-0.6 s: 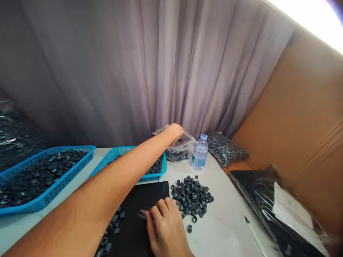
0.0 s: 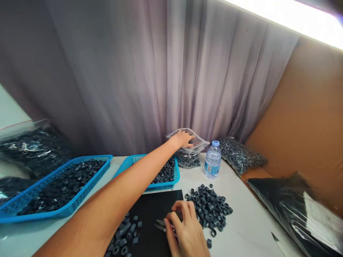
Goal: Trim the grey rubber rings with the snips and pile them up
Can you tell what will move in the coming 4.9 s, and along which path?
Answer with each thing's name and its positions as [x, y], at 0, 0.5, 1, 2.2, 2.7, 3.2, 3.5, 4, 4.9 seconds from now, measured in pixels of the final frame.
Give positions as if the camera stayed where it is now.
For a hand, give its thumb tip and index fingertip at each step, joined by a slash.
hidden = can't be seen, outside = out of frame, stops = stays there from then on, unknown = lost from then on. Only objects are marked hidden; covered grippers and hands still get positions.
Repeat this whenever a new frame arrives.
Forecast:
small metal snips: [163, 226] [163, 227] [165, 228] [163, 226] [169, 232] [168, 234] [162, 241] [163, 251] [165, 240]
grey rubber ring: hidden hidden hidden hidden hidden hidden hidden [153, 245] [156, 237]
left hand: [192, 145]/[193, 139] [189, 144]/[189, 140] [181, 139]/[177, 145] [182, 132]/[179, 131] [124, 211]/[129, 210] [131, 209]/[133, 212] [141, 220]/[150, 218] [148, 252]/[155, 237] [129, 217]/[133, 211]
right hand: [172, 217]/[168, 223] [172, 221]/[168, 226] [171, 221]/[168, 227] [167, 228]/[164, 231] [169, 234]/[168, 220] [168, 237]/[166, 223] [161, 246]/[159, 223] [163, 254]/[154, 241] [165, 244]/[158, 244]

